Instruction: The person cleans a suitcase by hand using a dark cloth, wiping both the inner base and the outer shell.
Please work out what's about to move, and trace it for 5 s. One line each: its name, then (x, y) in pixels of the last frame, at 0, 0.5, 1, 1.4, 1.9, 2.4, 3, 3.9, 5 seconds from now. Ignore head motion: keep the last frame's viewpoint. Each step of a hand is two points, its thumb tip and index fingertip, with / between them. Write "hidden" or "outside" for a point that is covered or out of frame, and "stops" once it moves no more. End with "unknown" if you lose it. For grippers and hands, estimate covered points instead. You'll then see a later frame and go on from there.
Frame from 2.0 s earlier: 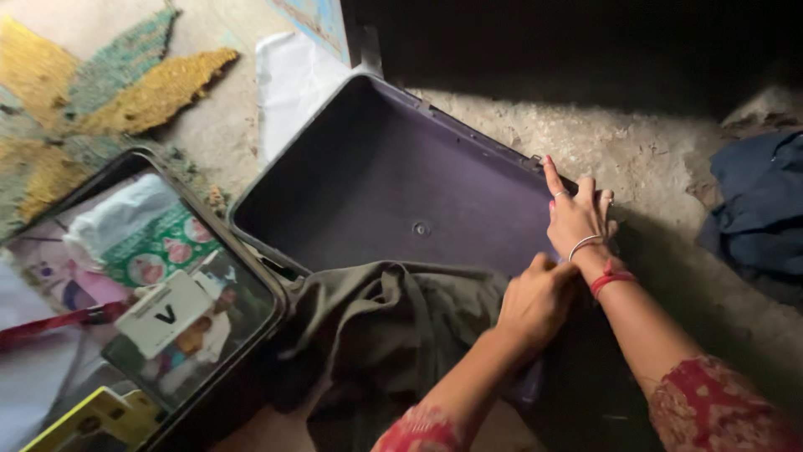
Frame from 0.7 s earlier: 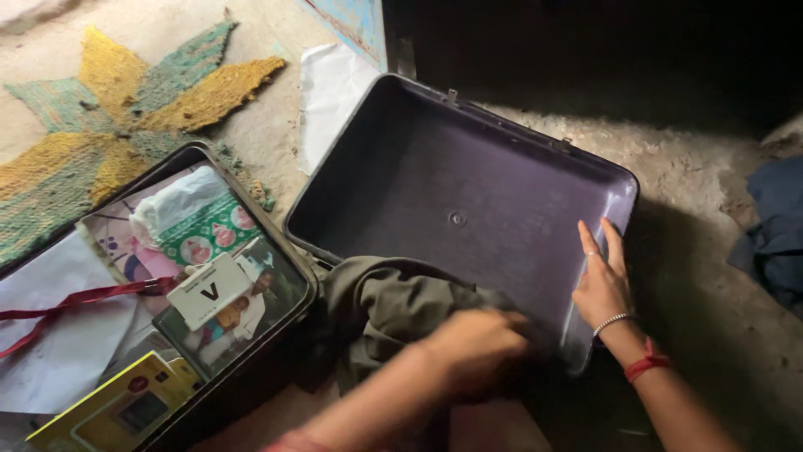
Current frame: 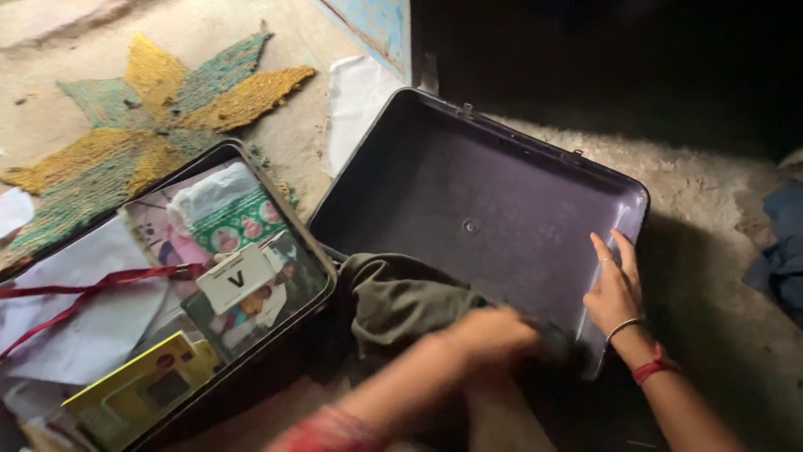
dark suitcase lid with purple interior: (479, 223) (522, 242) (530, 238) (529, 237) (556, 255) (566, 255) (563, 245) (574, 241) (560, 246)
dark olive cloth: (408, 311) (360, 329) (389, 323) (375, 310) (344, 378) (348, 352) (397, 251) (384, 253) (375, 294)
left hand: (518, 359)/(539, 358) (325, 250)/(332, 238) (403, 308)/(408, 308) (458, 315)/(463, 312) (298, 302)/(310, 300) (359, 304)/(365, 303) (421, 182)/(430, 174) (419, 246)/(428, 225) (398, 329)/(402, 319)
right hand: (600, 285)/(595, 233) (599, 270)/(603, 229) (495, 289)/(509, 256) (500, 289)/(510, 253) (528, 331)/(540, 271) (449, 284)/(466, 231) (439, 322)/(446, 254) (451, 262)/(449, 229) (455, 325)/(430, 276)

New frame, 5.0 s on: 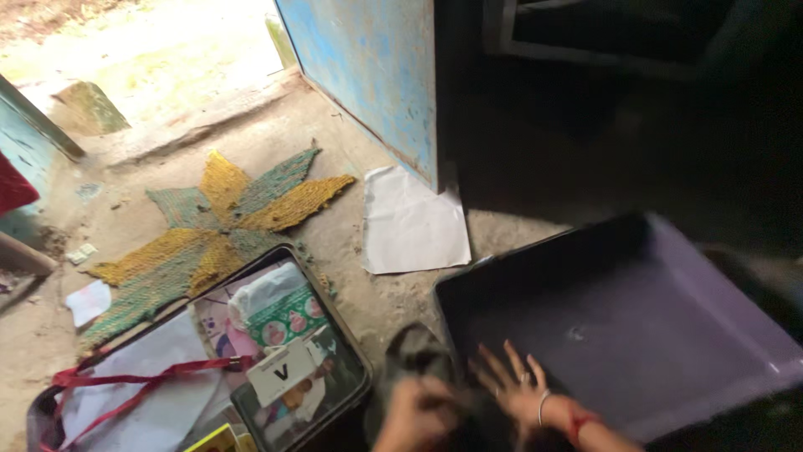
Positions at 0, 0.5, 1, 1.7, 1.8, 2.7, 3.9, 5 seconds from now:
dark suitcase lid with purple interior: (609, 329) (605, 327) (602, 323) (563, 315) (561, 321) (558, 304) (563, 298) (549, 315)
dark olive cloth: (427, 377) (415, 351) (458, 329) (425, 388) (421, 368) (427, 374) (423, 350) (422, 334)
left hand: (450, 415)/(454, 404) (442, 351)/(440, 334) (467, 271)/(469, 270) (444, 419)/(445, 385) (416, 370)/(419, 353) (469, 406)/(479, 383) (450, 372)/(454, 335) (439, 268)/(432, 259)
right hand: (505, 414)/(476, 359) (484, 407)/(479, 322) (501, 413)/(488, 334) (582, 451)/(508, 435) (513, 414)/(483, 370) (498, 385)/(448, 313) (491, 377)/(451, 297) (464, 368)/(459, 293)

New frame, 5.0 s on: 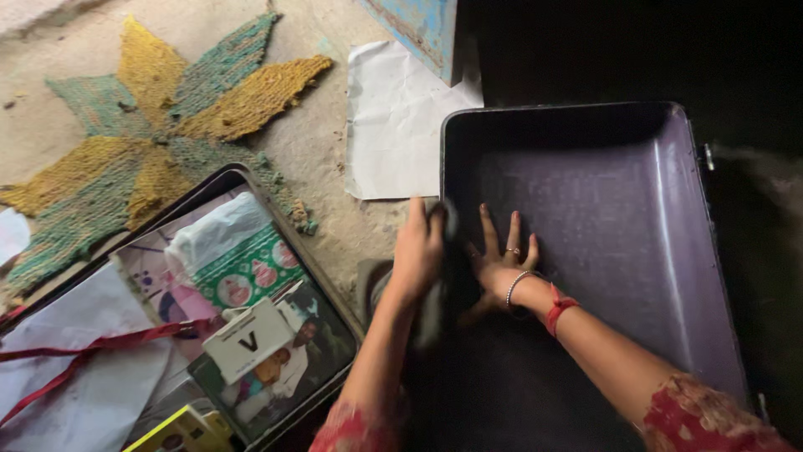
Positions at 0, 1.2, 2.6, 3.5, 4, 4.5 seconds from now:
dark suitcase lid with purple interior: (577, 270) (613, 295) (620, 254) (605, 241) (632, 242) (673, 123)
dark olive cloth: (414, 295) hidden (433, 389) (423, 384) (419, 269) (432, 325)
left hand: (438, 210)/(428, 195) outside (532, 345)/(524, 330) (498, 343)/(487, 316) (486, 119)/(469, 85) (442, 321)/(433, 300)
right hand: (465, 329)/(461, 234) (457, 294)/(494, 279) (732, 114)/(708, 176) (729, 121)/(708, 182) (741, 140)/(729, 209) outside/(737, 97)

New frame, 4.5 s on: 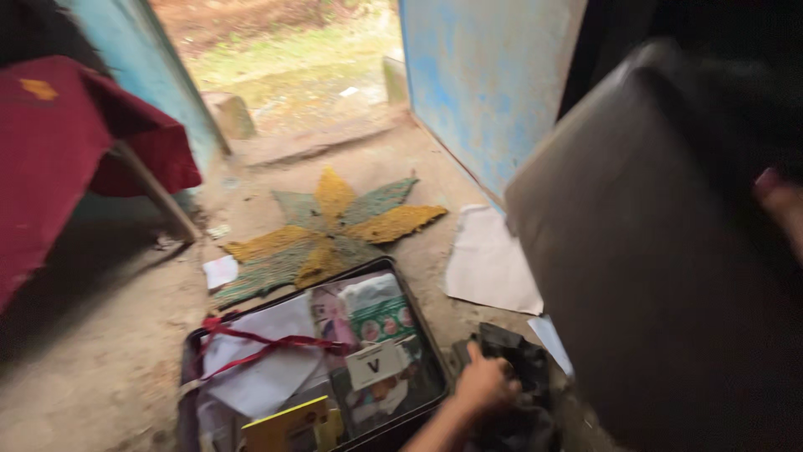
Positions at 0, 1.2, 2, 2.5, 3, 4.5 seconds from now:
dark suitcase lid with purple interior: (659, 257) (287, 303) (308, 333) (297, 341) (307, 349) (297, 349)
dark olive cloth: (508, 383) (385, 369) stops
left hand: (514, 386)/(507, 373) (138, 296)/(162, 309) (172, 334)/(196, 351) (169, 337)/(179, 376) (181, 335)/(177, 372) (175, 395)/(164, 417)
right hand: (720, 222)/(693, 250) (344, 338)/(330, 344) (372, 259)/(377, 269) (353, 283)/(374, 275) (362, 289)/(380, 278) (358, 287)/(384, 271)

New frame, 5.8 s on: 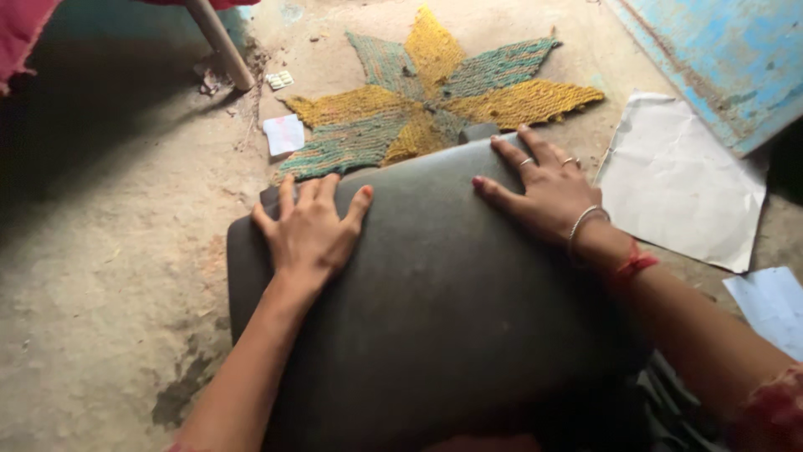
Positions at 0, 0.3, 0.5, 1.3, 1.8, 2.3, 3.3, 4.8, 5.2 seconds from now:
dark suitcase lid with purple interior: (433, 289) (432, 287) (420, 318) (420, 318) (420, 318) (490, 259) (445, 248) (418, 286) (410, 276)
dark olive cloth: (671, 402) (671, 402) (680, 413) hidden hidden (398, 311) (464, 355) (320, 368) (145, 450)
left hand: (367, 188)/(333, 171) (367, 189)/(334, 174) (461, 234)/(442, 197) outside (370, 159)/(292, 80) (310, 270)/(273, 229) (388, 351)/(357, 298) (353, 408)/(373, 386) (244, 403)/(247, 368)
right hand: (478, 183)/(499, 136) (562, 173)/(566, 155) (641, 341)/(660, 296) outside (579, 195)/(601, 143) (549, 164)/(532, 148) (565, 165)/(546, 154) (540, 235)/(564, 164) (535, 227)/(563, 158)

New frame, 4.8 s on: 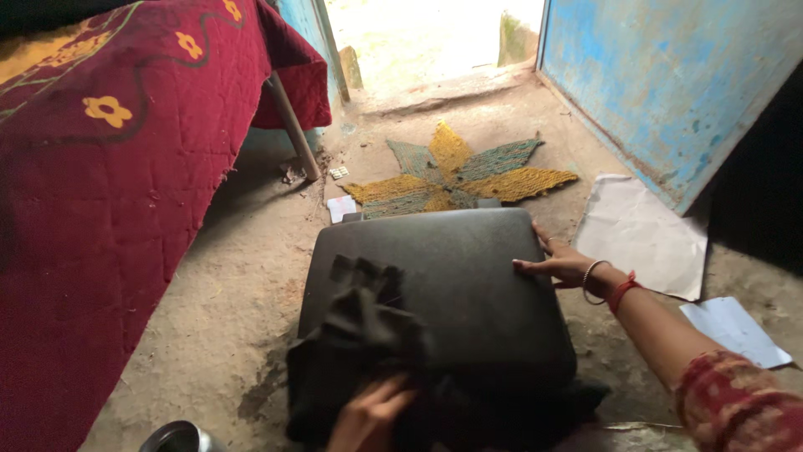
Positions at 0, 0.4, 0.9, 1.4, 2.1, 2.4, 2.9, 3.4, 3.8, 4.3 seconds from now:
dark suitcase lid with purple interior: (437, 301) (430, 297) (437, 298) (426, 278) (424, 302) (425, 310) (443, 295) (449, 297) (439, 308) (431, 307)
dark olive cloth: (370, 358) (246, 420) (316, 360) (311, 313) (331, 391) (319, 427) (390, 351) (362, 335) (360, 396) (372, 441)
left hand: (391, 406)/(406, 390) (306, 409)/(310, 380) (388, 367)/(378, 323) (338, 231)/(327, 226) (321, 349)/(308, 335) (276, 404)/(267, 387) (497, 289)/(472, 259) (362, 252)/(341, 244) (340, 315)/(321, 327) (318, 369)/(299, 372)
right hand: (517, 266)/(536, 224) (516, 263)/(536, 220) (422, 311)/(425, 247) (401, 339)/(392, 261) (409, 342)/(396, 261) (419, 339)/(425, 258) (504, 305)/(504, 250) (498, 315)/(506, 249) (495, 309)/(516, 248) (531, 307)/(545, 310)

